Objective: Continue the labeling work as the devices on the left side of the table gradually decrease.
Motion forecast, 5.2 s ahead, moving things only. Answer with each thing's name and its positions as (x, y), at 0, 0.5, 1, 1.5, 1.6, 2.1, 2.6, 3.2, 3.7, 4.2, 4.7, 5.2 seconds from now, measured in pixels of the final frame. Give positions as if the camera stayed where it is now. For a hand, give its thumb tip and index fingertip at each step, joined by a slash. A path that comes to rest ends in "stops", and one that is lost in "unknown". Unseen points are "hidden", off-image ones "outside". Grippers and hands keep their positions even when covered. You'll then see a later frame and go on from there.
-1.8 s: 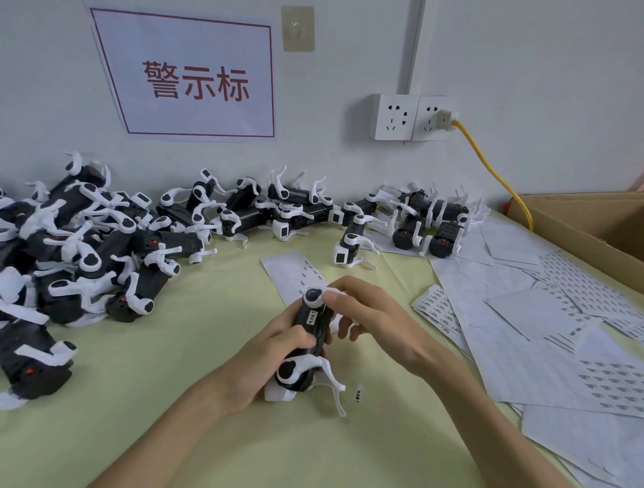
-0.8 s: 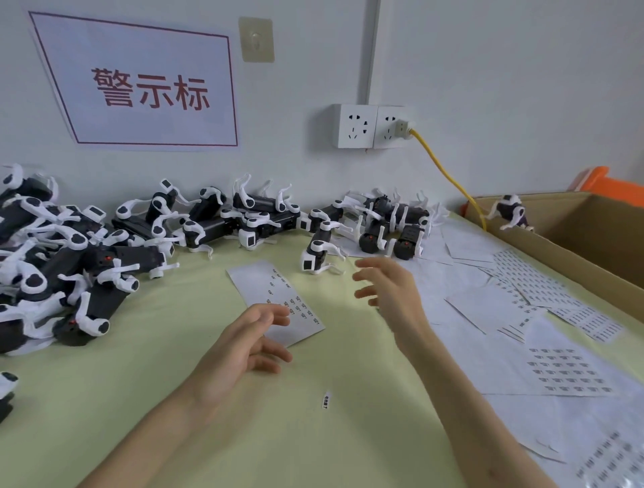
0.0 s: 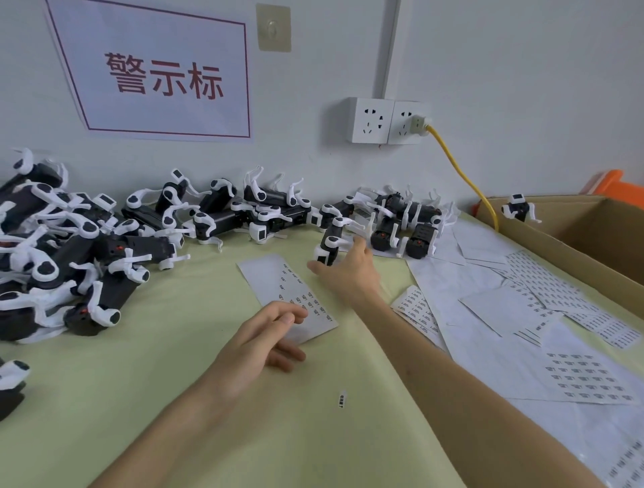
black and white robot dog toy: (331, 241) (331, 230) (302, 262) (322, 275) (323, 274) (326, 310) (302, 329) (261, 294) (261, 298) (266, 283) (346, 258) (345, 264)
white sticker sheet: (287, 295) (287, 295) (287, 295) (287, 295) (287, 295) (287, 295) (287, 295) (287, 295) (287, 295) (287, 295) (299, 316) (292, 327)
left hand: (287, 318)/(306, 322) (282, 316)/(302, 320) (264, 320)/(277, 324) (285, 327)/(310, 331) (274, 327)/(299, 333) (285, 306)/(315, 327) (286, 312)/(309, 325) (254, 291)/(265, 310) (263, 295)/(273, 280) (259, 293)/(268, 280) (278, 325)/(274, 339) (276, 331)/(264, 303)
right hand: (307, 262)/(349, 239) (317, 249)/(337, 241) (347, 252)/(309, 270) (361, 248)/(338, 273) (362, 247)/(342, 271) (330, 260)/(316, 287) (340, 260)/(324, 270) (284, 301)/(275, 261) (265, 324)/(258, 277) (281, 299)/(276, 273) (339, 271)/(351, 246) (341, 274)/(342, 245)

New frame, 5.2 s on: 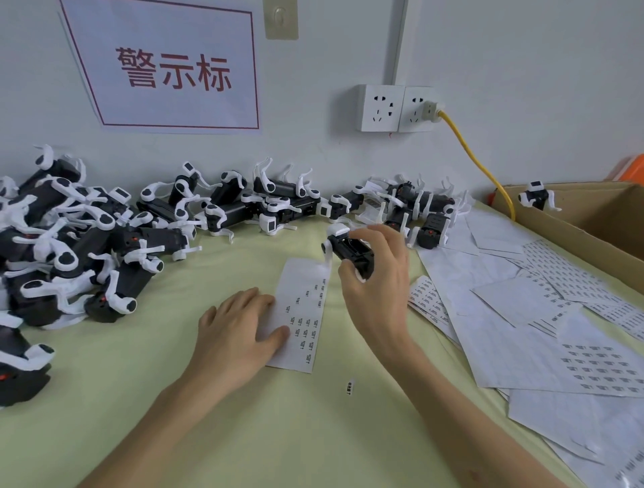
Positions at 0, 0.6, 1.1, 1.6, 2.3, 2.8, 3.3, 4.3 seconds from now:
white sticker sheet: (298, 314) (298, 316) (298, 314) (284, 307) (262, 311) (266, 317) (267, 299) (259, 304)
small printed label sticker: hidden hidden hidden hidden hidden (292, 284) (317, 272) (286, 305)
left hand: (285, 320)/(273, 292) (273, 317)/(274, 292) (299, 322)/(280, 306) (288, 325)/(261, 301) (286, 310)/(287, 294) (275, 313)/(283, 304) (280, 313)/(279, 289) (279, 307)/(282, 304)
right hand: (348, 263)/(350, 234) (345, 282)/(338, 251) (343, 268)/(335, 244) (289, 316)/(310, 269) (289, 301)/(286, 277) (292, 288)/(291, 285) (321, 266)/(315, 267) (293, 304)/(280, 271)

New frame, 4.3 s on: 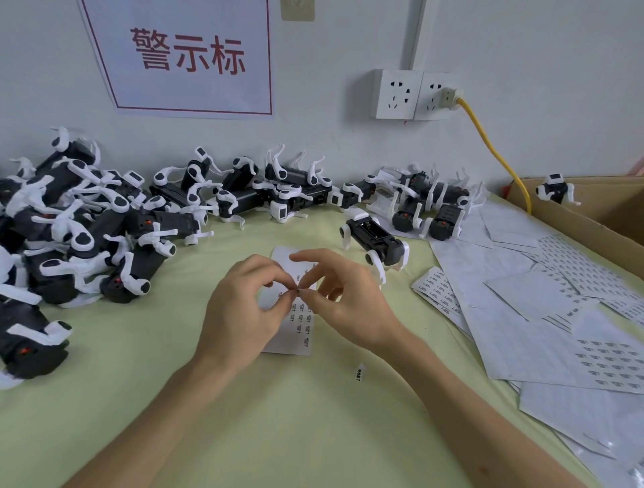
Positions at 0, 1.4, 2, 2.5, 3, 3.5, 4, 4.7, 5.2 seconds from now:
black and white robot dog toy: (374, 239) (374, 239) (374, 240) (336, 244) (307, 289) (291, 278) (295, 281) stops
small printed label sticker: (298, 291) (321, 253) (358, 223) (390, 196) (330, 216) (317, 256) (312, 264) stops
left hand: (291, 293)/(294, 289) (308, 290)/(320, 254) (293, 304)/(308, 288) (272, 260)/(277, 255) (298, 270)/(327, 291) (290, 265)/(310, 266) (295, 274)/(308, 261) (299, 278)/(306, 262) (303, 280)/(308, 262)
right hand: (305, 290)/(293, 257) (324, 255)/(325, 257) (362, 259)/(406, 221) (358, 235)/(383, 201) (333, 257)/(331, 221) (319, 261)/(321, 264) (314, 264)/(314, 271) stops

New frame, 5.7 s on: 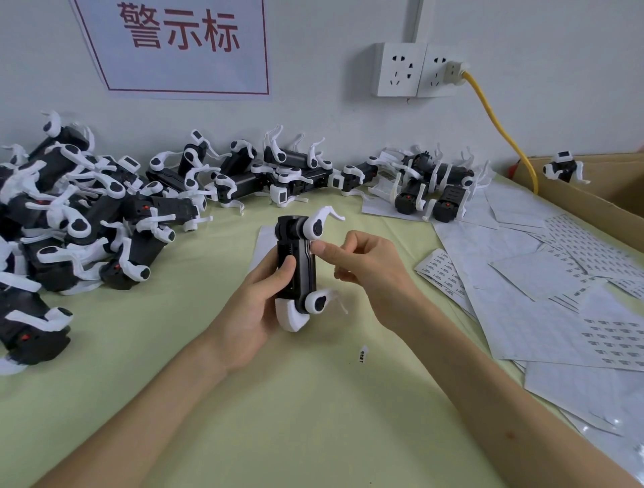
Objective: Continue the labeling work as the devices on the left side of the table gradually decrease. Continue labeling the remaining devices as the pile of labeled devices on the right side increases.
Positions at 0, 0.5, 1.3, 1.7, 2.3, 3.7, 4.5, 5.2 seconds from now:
black and white robot dog toy: (297, 268) (300, 274) (295, 272) (293, 273) (300, 273) (291, 249) outside hidden
left hand: (298, 255)/(319, 239) (294, 255)/(323, 247) (292, 255)/(321, 261) (289, 251)/(321, 268) (302, 257)/(316, 274) (256, 226)/(285, 247) (250, 230)/(284, 240) (275, 271)/(288, 268)
right hand: (310, 248)/(348, 263) (302, 252)/(326, 271) (309, 256)/(336, 268) (309, 255)/(335, 268) (356, 215)/(363, 225) (320, 248)/(323, 250) (553, 210)/(513, 191) (352, 259)/(349, 243)

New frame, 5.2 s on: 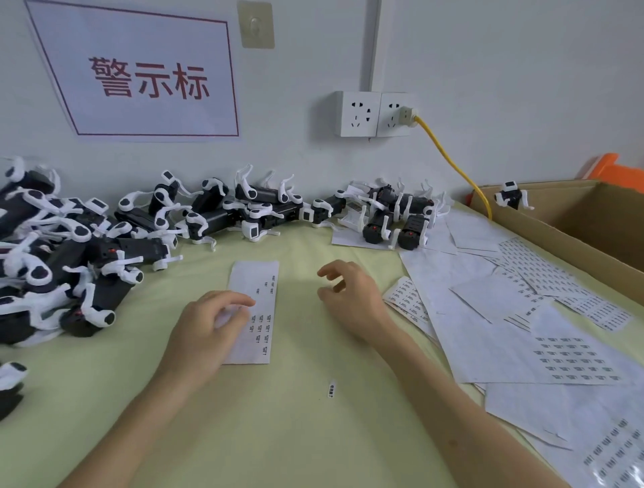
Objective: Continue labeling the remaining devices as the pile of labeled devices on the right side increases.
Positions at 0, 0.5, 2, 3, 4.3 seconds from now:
black and white robot dog toy: (377, 227) (372, 224) (262, 296) (308, 247) (347, 261)
left hand: (244, 308)/(257, 304) (259, 323)/(268, 310) (232, 275)/(243, 281) (236, 279)/(250, 281) (246, 309)/(223, 260)
right hand: (322, 290)/(318, 275) (366, 231)/(371, 236) (271, 304)/(267, 272) (334, 245)/(318, 255) (276, 302)/(275, 281)

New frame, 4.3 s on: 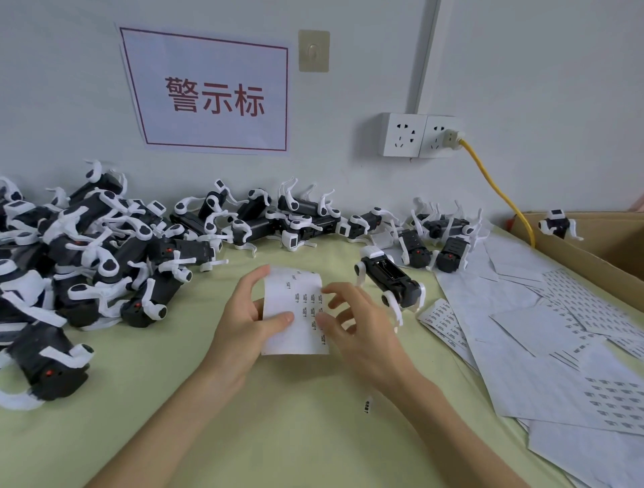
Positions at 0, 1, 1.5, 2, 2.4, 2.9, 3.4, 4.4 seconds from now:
white sticker sheet: (294, 313) (297, 346) (298, 347) (291, 333) (294, 343) stops
small printed label sticker: hidden hidden hidden (313, 316) (325, 284) (309, 304) (309, 304) (314, 307)
left hand: (289, 317)/(271, 268) (298, 309)/(289, 267) (294, 308)/(290, 270) (291, 315)/(272, 281) (317, 315)/(320, 303) (307, 307)/(305, 293) (301, 306)/(308, 313) (313, 309)/(315, 312)
right hand: (318, 313)/(318, 293) (312, 329)/(307, 321) (312, 328)/(308, 322) (322, 318)/(316, 318) (325, 315)/(324, 286) (321, 321)/(312, 305) (325, 317)/(312, 292) (319, 307)/(316, 308)

